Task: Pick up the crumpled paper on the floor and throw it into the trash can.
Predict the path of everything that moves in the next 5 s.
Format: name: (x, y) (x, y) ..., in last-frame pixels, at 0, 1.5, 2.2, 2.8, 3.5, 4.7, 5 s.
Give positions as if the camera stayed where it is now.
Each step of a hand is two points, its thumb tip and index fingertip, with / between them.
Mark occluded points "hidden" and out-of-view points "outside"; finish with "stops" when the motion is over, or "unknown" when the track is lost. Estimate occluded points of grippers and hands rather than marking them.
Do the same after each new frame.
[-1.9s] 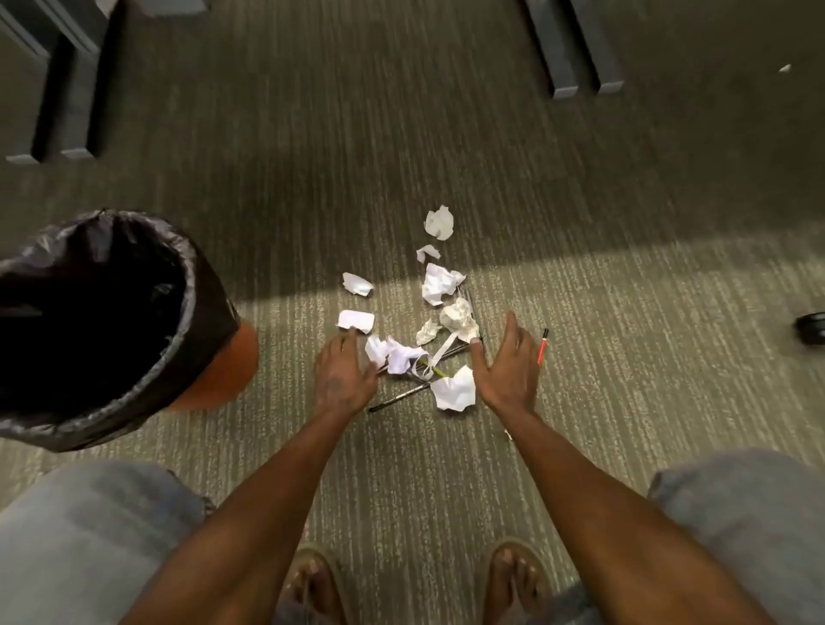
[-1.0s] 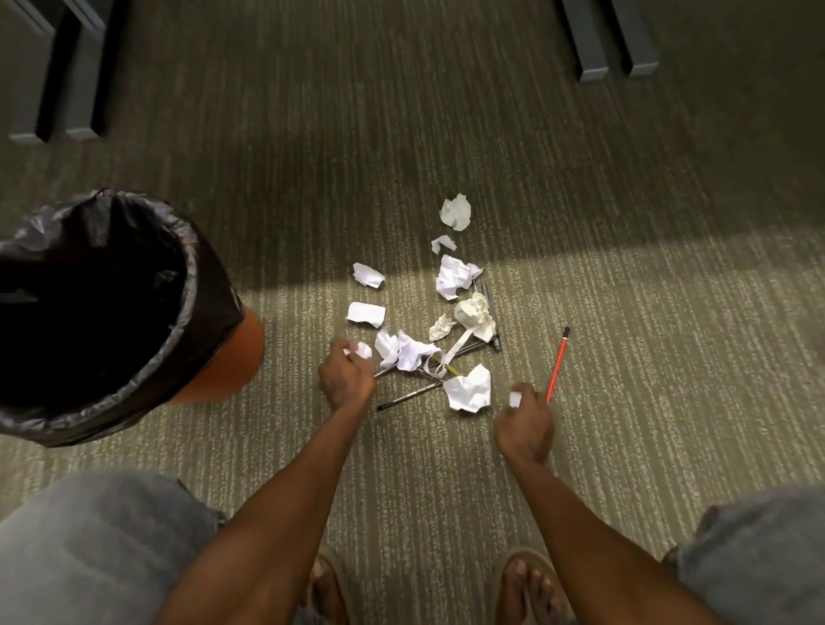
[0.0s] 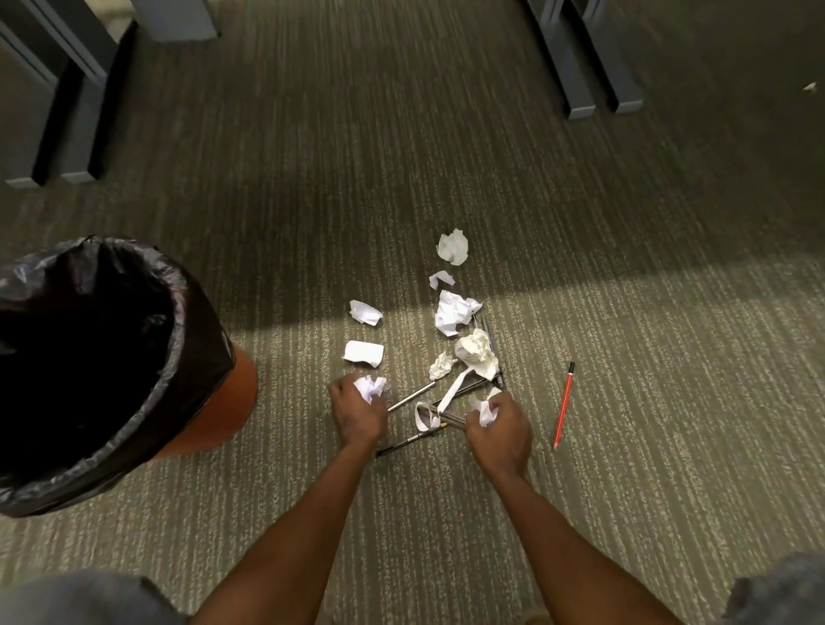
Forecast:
crumpled lavender paper: (371, 388) (52, 332) (144, 409) stops
crumpled white paper: (489, 410) (101, 316) (154, 392) (154, 392) hidden hidden hidden
curled white paper strip: (438, 408) outside hidden hidden hidden hidden hidden
crumpled cream paper: (477, 352) (477, 352) (477, 352) (477, 352) (470, 344) (479, 322) (454, 322)
left hand: (377, 394)/(360, 385) outside outside (146, 300)/(203, 280) (437, 356)/(423, 332) (359, 340)/(339, 330) (383, 356)/(361, 345)
right hand: (472, 412)/(486, 410) outside (43, 290)/(116, 314) (287, 264)/(288, 282) (464, 347)/(477, 310) (458, 311)/(471, 315) (438, 327)/(453, 282)

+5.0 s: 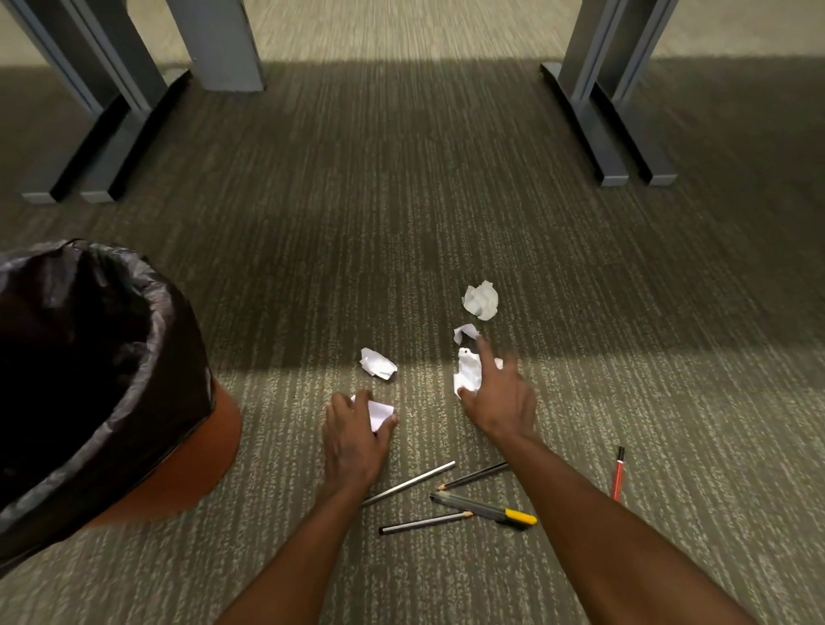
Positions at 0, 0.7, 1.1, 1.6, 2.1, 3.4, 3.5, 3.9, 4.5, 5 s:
crumpled cream paper: (487, 383) (395, 373) (98, 322) (9, 405) hidden hidden hidden hidden hidden hidden
small cream paper scrap: hidden (335, 368) (29, 339) outside hidden hidden hidden hidden hidden hidden
large crumpled white paper: (469, 371) (388, 316) (76, 227) (42, 448) hidden hidden hidden hidden hidden hidden
folded white paper scrap: (378, 414) (357, 350) (53, 289) (4, 486) hidden hidden hidden hidden hidden hidden
small crumpled white paper: (378, 363) (378, 363) (378, 363) (378, 363) (378, 363) (376, 392) (376, 390) (376, 389) (374, 388) (351, 362)
crumpled off-white paper ball: (481, 300) (481, 300) (481, 300) (481, 300) (481, 300) (481, 300) (480, 298) (476, 296) (447, 332) (375, 362)
left hand: (394, 417)/(369, 401) (341, 321)/(366, 337) outside/(109, 259) outside (5, 264)/(37, 282) (373, 398)/(370, 382) (374, 395)/(370, 380) (379, 395)/(375, 370) (379, 394)/(378, 366) (361, 360)/(365, 338)
right hand: (462, 388)/(482, 337) (375, 333)/(369, 324) (74, 257)/(46, 250) outside/(75, 302) (135, 265)/(130, 267) (460, 340)/(472, 318) (458, 339)/(466, 311) (462, 314)/(470, 308) (443, 332)/(443, 330) (365, 383)/(350, 357)

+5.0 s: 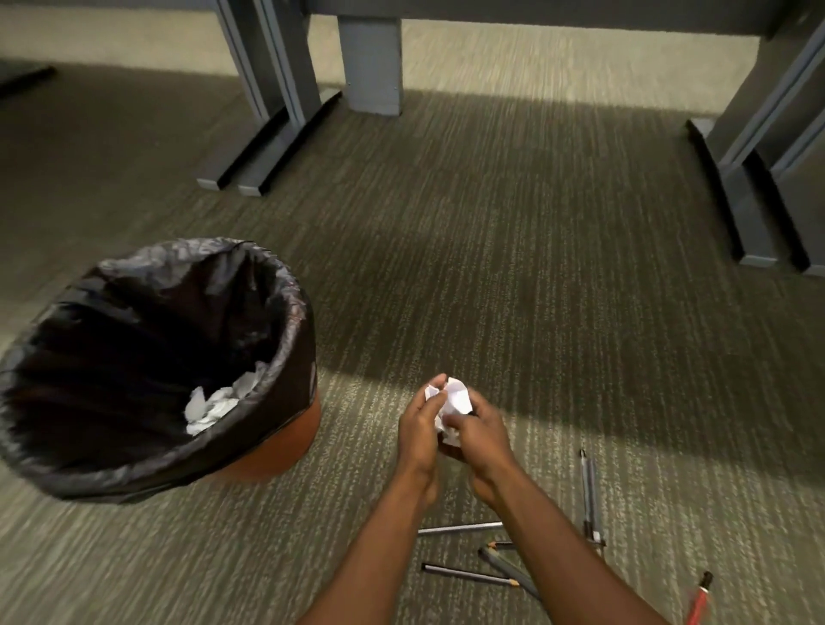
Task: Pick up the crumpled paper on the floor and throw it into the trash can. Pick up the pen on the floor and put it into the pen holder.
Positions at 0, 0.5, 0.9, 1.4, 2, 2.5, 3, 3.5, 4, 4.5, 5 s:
small crumpled white paper: (434, 397) (217, 328) (133, 373) hidden hidden hidden hidden hidden hidden hidden hidden
crumpled off-white paper ball: (455, 401) (274, 319) (185, 354) (208, 408) hidden hidden hidden hidden hidden hidden hidden
pair of silver striped pencils: (464, 550) (464, 550) (464, 550) (464, 550) (464, 550) (464, 552) (455, 531) (459, 500) (464, 476) (494, 473) (486, 490)
black pencil: (508, 545) (508, 545) (508, 545) (508, 545) (508, 545) (508, 545) (508, 545) (508, 545) (542, 559) (513, 517) (502, 514)
red pencil: (699, 603) (699, 603) (699, 603) (699, 603) (699, 603) (699, 603) (699, 603) (699, 603) (699, 603) (699, 603) outside
left hand: (444, 396)/(451, 376) (212, 301)/(270, 284) (116, 328)/(177, 321) (153, 320)/(171, 315) (477, 505)/(479, 493) (469, 587)/(467, 566) (445, 545)/(442, 538) (433, 524)/(444, 513) (464, 509)/(477, 501) (505, 498)/(519, 502) (502, 496)/(508, 495)
right hand: (441, 419)/(433, 390) (286, 294)/(258, 300) (173, 311)/(198, 304) (291, 309)/(274, 311) (526, 443)/(512, 436) (560, 490)/(550, 487) (624, 532)/(616, 525) (611, 523)/(605, 515) (564, 556)/(559, 540) (504, 524)/(503, 507) (663, 624)/outside

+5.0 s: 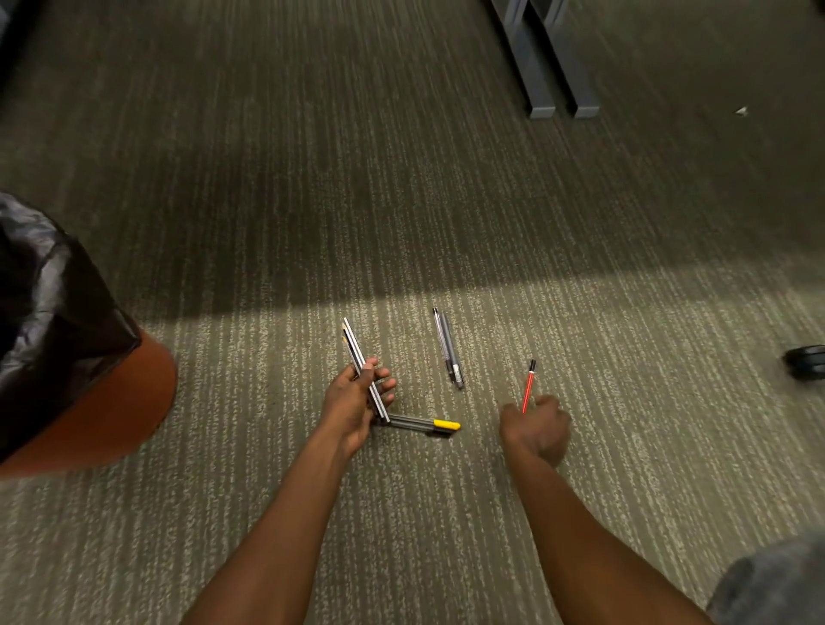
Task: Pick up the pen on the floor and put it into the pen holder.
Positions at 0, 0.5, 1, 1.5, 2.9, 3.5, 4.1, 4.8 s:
pair of silver striped pencils: (365, 370) (368, 366) (372, 363) (387, 360) hidden hidden hidden hidden
black pencil: (369, 376) (372, 371) (375, 365) (389, 364) hidden hidden hidden hidden
red pencil: (527, 393) (445, 352) (389, 344) (389, 352) hidden hidden hidden hidden
left hand: (374, 366)/(378, 363) (367, 356)/(383, 360) (361, 350)/(393, 356) (386, 360)/(403, 359) unknown
right hand: (508, 405)/(533, 404) (441, 362)/(456, 336) (389, 339)/(389, 339) (390, 320)/(399, 324) unknown

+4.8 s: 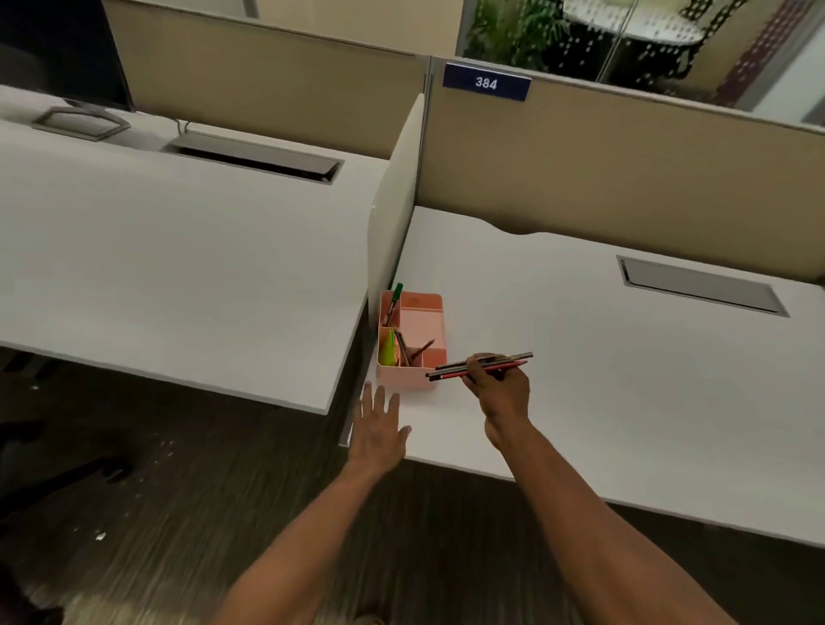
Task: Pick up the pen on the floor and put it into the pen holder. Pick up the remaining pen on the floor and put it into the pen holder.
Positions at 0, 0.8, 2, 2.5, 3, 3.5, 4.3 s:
pair of silver striped pencils: (480, 365) (420, 349) (415, 359) (415, 359) (415, 359) (415, 359) hidden
black pencil: (481, 366) (423, 350) hidden hidden hidden hidden hidden
red pencil: (481, 370) (423, 349) (416, 361) (416, 361) (416, 361) (416, 361) hidden
left hand: (410, 422)/(394, 387) (411, 430)/(405, 395) (445, 408)/(423, 362) (566, 553)/(525, 472) outside outside outside
right hand: (469, 363)/(472, 360) (412, 353)/(416, 347) (472, 413)/(493, 364) (618, 567)/(649, 478) outside outside outside

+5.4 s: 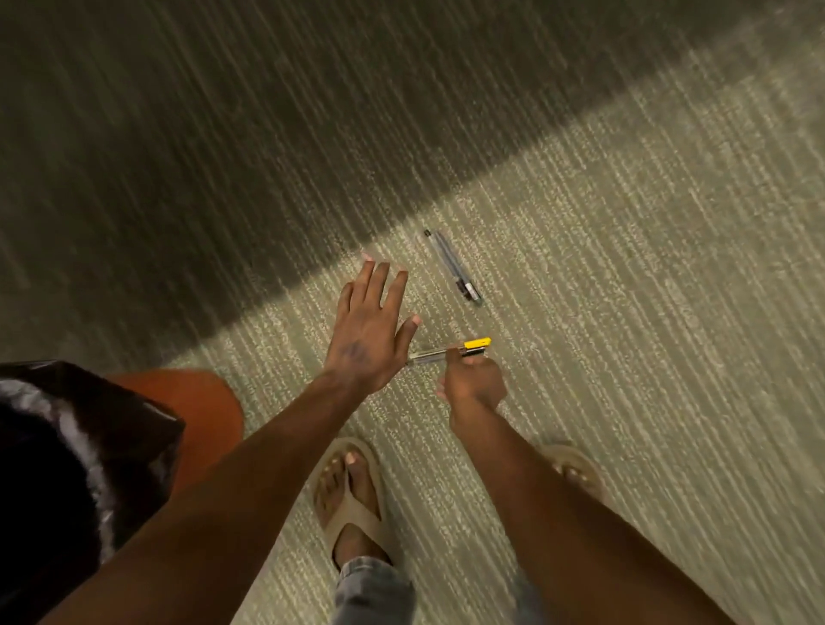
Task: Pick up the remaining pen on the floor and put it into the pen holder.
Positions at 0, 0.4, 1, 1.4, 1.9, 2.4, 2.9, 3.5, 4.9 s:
yellow-capped and black pen pair: (451, 352) (449, 352) (460, 347) (460, 346) (474, 350) (476, 319) (472, 314) hidden hidden
gray and black pen pair: (454, 265) (454, 265) (454, 265) (455, 268) (446, 288) (451, 327) (457, 302) hidden hidden
left hand: (415, 315)/(398, 270) (409, 321)/(397, 281) (434, 277)/(444, 239) (431, 278)/(468, 263) (431, 290)/(438, 280) (457, 324)/(448, 314) (446, 352)/(457, 333) unknown
right hand: (448, 344)/(454, 364) (444, 344)/(442, 361) (461, 341)/(473, 343) (460, 336)/(466, 343) (464, 347)/(472, 351) (460, 323)/(459, 309) (429, 313)/(416, 318) unknown

